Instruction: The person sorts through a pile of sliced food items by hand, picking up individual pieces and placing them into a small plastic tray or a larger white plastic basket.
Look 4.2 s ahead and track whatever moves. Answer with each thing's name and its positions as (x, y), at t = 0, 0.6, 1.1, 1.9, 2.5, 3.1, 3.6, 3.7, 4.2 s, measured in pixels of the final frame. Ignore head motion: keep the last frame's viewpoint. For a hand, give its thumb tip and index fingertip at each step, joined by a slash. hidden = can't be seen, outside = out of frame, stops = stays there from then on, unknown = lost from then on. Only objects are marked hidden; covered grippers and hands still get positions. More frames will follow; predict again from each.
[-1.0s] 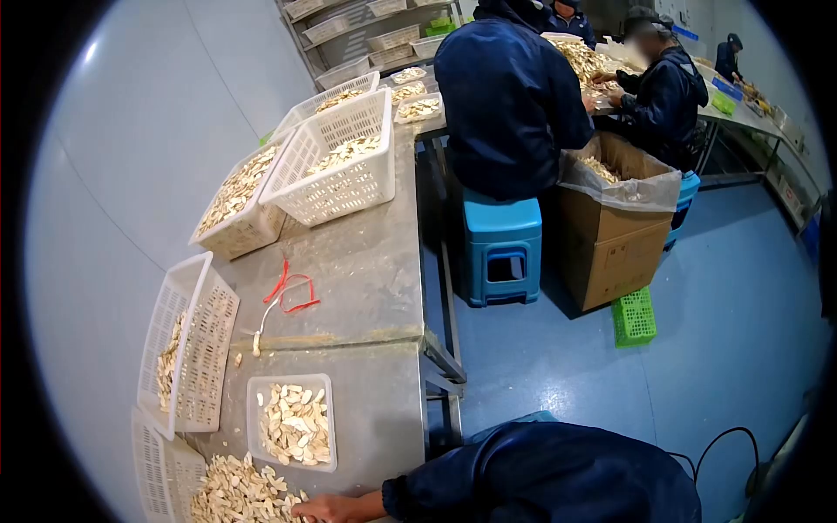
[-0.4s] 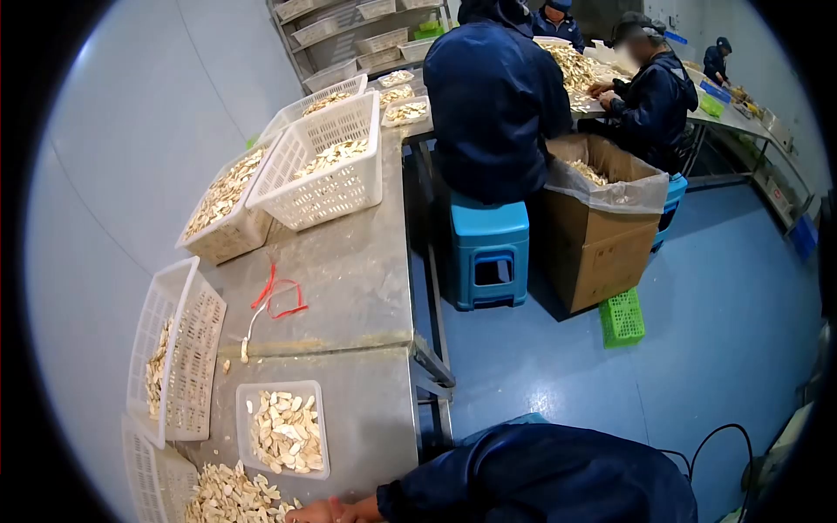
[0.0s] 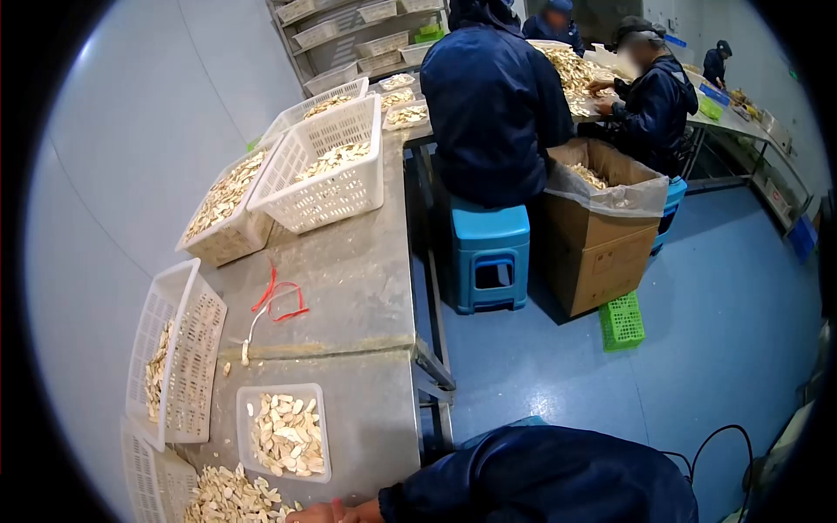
handful of pale dried slices: hidden hidden hidden hidden outside outside (235, 490) (250, 460) hidden
left hand: outside/(336, 503) outside/(333, 519) (331, 520)/(338, 516) (331, 517)/(339, 516) outside outside (207, 500)/(218, 480) (209, 482)/(225, 466) outside
right hand: outside (320, 518)/(315, 516) (316, 515)/(311, 512) (305, 516)/(298, 514) outside outside/(293, 522) outside outside/(295, 522) outside

